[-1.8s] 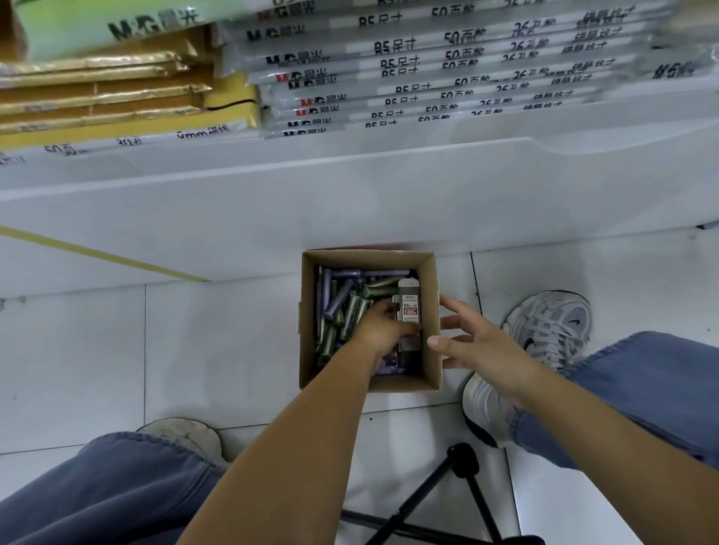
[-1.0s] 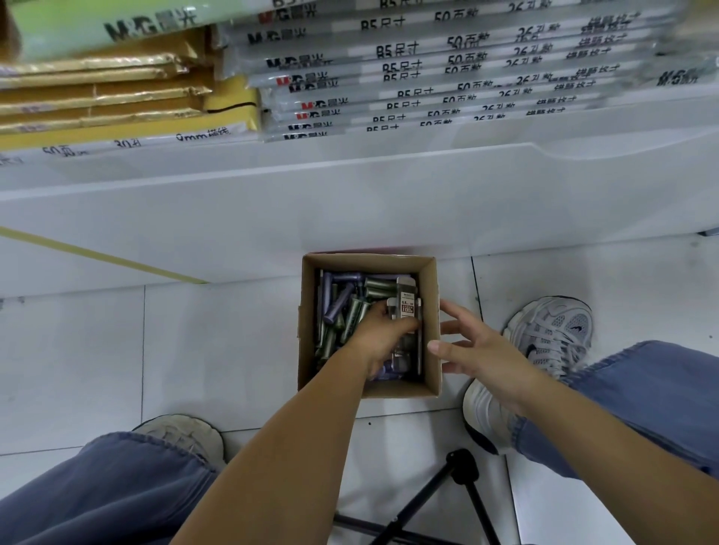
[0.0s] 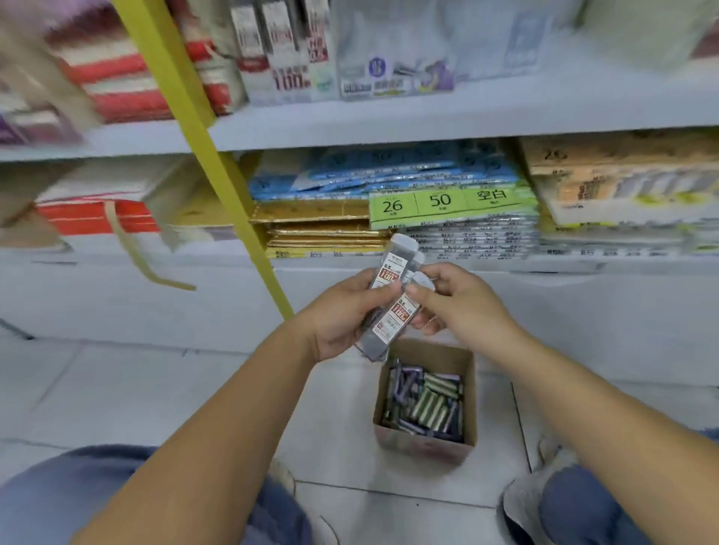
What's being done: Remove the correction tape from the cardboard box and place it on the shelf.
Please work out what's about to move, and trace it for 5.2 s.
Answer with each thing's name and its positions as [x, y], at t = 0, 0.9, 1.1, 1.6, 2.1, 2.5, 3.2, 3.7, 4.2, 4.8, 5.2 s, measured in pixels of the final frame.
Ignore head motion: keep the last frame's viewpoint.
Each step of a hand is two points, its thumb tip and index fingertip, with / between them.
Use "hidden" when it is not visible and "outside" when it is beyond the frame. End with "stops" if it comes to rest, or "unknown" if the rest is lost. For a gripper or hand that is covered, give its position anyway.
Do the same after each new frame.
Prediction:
grey lead refill case with red label: [395, 316] outside outside outside hidden hidden hidden hidden hidden hidden hidden
grey lead refill case with red label: [389, 274] [227, 62] [226, 52] [233, 31] outside outside [310, 15] hidden hidden hidden hidden
grey lead refill case with red label: hidden hidden hidden [218, 70] [250, 79] [244, 62] [244, 59] [267, 46] outside [312, 16] outside
grey lead refill case with red label: hidden hidden hidden hidden hidden [242, 100] [242, 99] [256, 94] [242, 102] [235, 91] [240, 80]
left hand: [400, 289]/[414, 284] [233, 59]/[242, 45] [235, 53]/[240, 41] [244, 41]/[243, 22] [262, 38]/[270, 20] [245, 56]/[249, 24] [244, 49]/[246, 19] [267, 41]/[271, 15] [239, 57]/[246, 29] [237, 49]/[240, 13] [246, 35]/[253, 7]
right hand: [407, 289]/[408, 280] outside outside outside outside outside outside [265, 0]/outside outside outside outside

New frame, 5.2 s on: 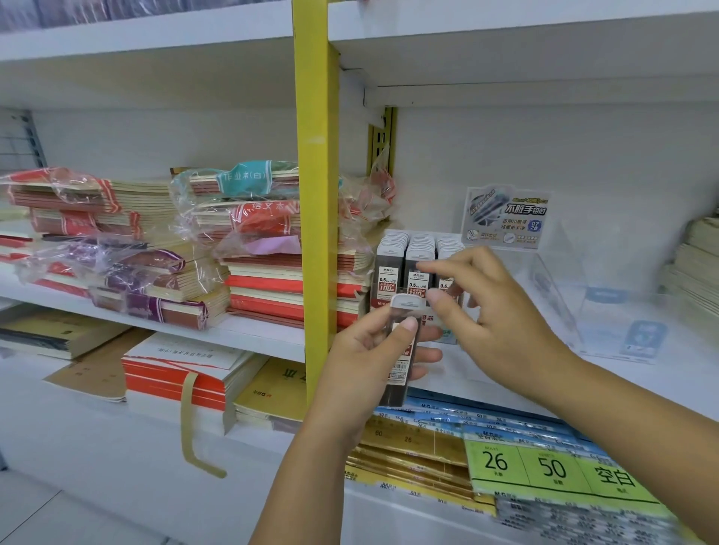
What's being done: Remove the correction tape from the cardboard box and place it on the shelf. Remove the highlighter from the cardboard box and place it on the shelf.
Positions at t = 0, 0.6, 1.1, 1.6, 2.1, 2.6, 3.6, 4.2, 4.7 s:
grey lead refill case with red label: [401, 351] [441, 306] [463, 258] [450, 284] [448, 291] [448, 291] [448, 291] [448, 291] hidden
grey lead refill case with red label: hidden hidden hidden hidden hidden hidden outside outside [463, 277]
left hand: [413, 314]/[428, 300] [410, 321]/[435, 311] [439, 332]/[429, 282] [434, 336]/[433, 292] [464, 394]/[461, 349] outside outside outside [405, 352]/[401, 310]
right hand: [429, 288]/[416, 265] [461, 274]/[453, 257] [474, 243]/[470, 224] [460, 274]/[453, 247] [517, 311]/[509, 264] outside outside outside [464, 272]/[492, 233]

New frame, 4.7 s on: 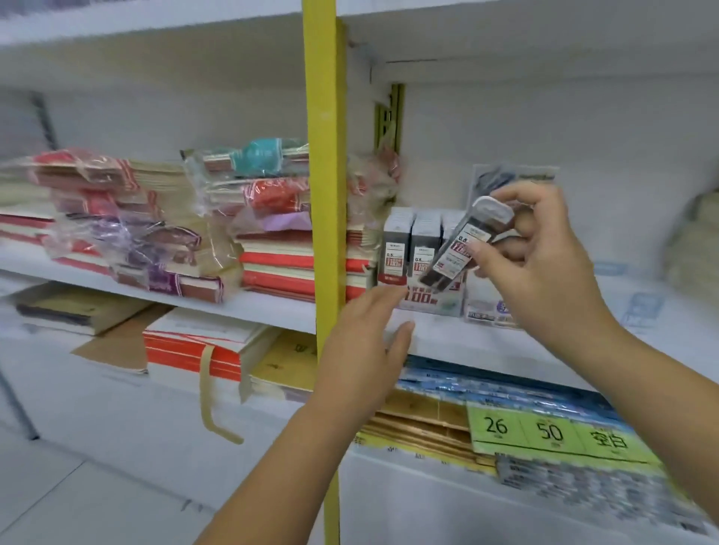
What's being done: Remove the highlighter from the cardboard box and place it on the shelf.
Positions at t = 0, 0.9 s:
grey lead refill case with red label: [464, 245] [420, 257]
right hand: [466, 241]/[492, 202] [410, 232]/[400, 206]

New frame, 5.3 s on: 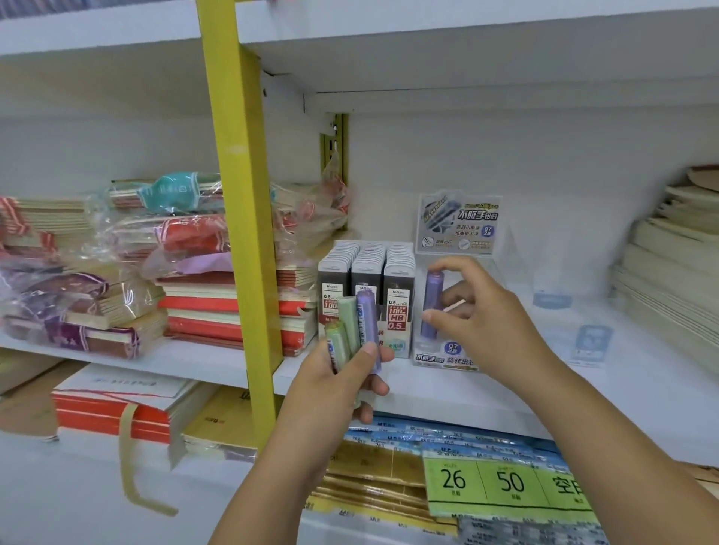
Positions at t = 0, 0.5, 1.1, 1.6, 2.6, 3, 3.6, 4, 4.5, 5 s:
purple tube: [368, 329] [369, 326] [405, 326] [468, 281] [461, 312] stops
green tube: [349, 326] [352, 325] [380, 329] [392, 325] [395, 329] [415, 330] [439, 347] [462, 347] [496, 306] [498, 312]
green tube: [339, 352] [342, 349] [361, 350] [372, 347] [371, 350] [389, 353] [379, 346] [387, 343] [400, 331] [421, 334]
left hand: [369, 340]/[381, 340] [371, 338]/[381, 338] [398, 338]/[410, 353] [405, 329]/[419, 328] [401, 345]/[410, 331] [422, 343]/[433, 330] [420, 341]/[427, 336] [431, 337]/[430, 327] [444, 332]/[427, 321] [427, 336]/[434, 322]
right hand: [419, 309]/[425, 265] [434, 304]/[437, 274] [441, 288]/[435, 261] [478, 264]/[476, 234] [454, 318]/[454, 289] [475, 287]/[463, 265] [458, 340]/[451, 322] [453, 362]/[453, 332] [485, 313]/[500, 251] [479, 317]/[501, 287]

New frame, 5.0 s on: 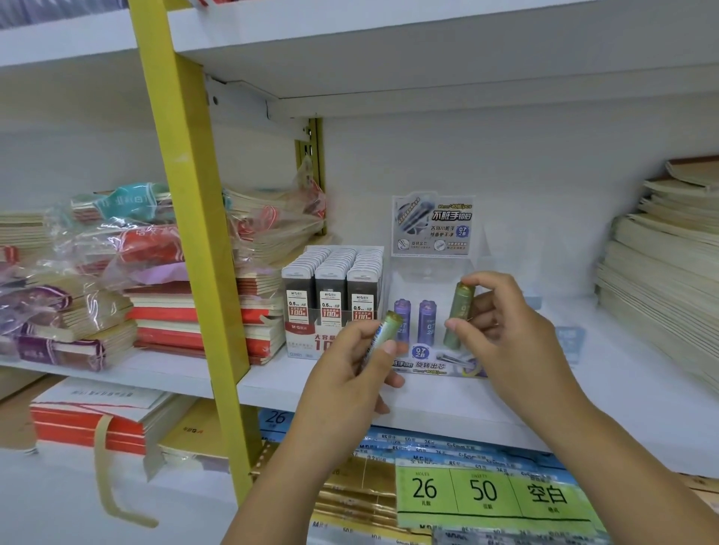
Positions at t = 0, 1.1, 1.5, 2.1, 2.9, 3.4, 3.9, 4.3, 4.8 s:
green tube: [383, 340] [463, 340] [511, 295] [482, 325] hidden hidden hidden hidden hidden
left hand: [388, 342]/[396, 327] [444, 361]/[446, 349] [449, 365]/[440, 323] [440, 374]/[435, 337] outside outside outside outside outside
right hand: [443, 321]/[457, 290] [472, 313]/[470, 298] [513, 292]/[521, 267] [478, 325]/[471, 301] outside outside outside outside outside

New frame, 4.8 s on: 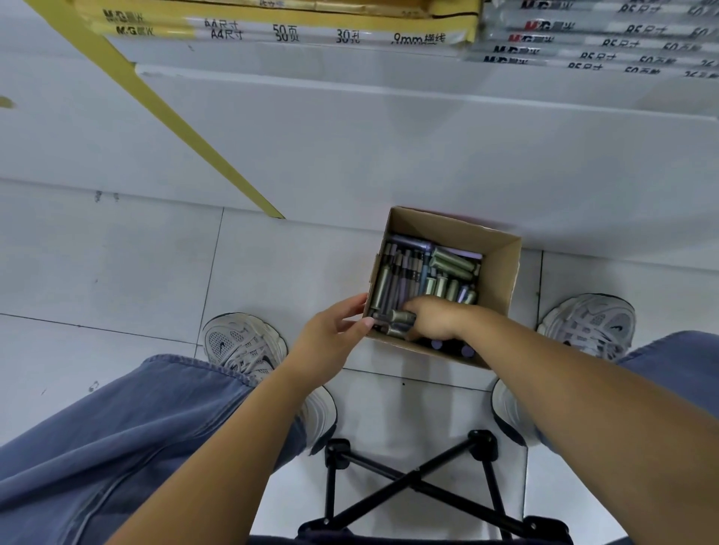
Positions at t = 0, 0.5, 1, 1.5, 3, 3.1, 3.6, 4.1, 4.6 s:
pair of green tubes: hidden [398, 279] [395, 293] [415, 272] hidden hidden hidden hidden hidden
left hand: [369, 317]/[381, 292] [369, 317]/[379, 291] [370, 317]/[378, 291] [399, 291]/[396, 262] unknown
right hand: [405, 336]/[399, 314] [385, 284]/[391, 271] [372, 292]/[382, 280] [409, 272]/[402, 256] unknown

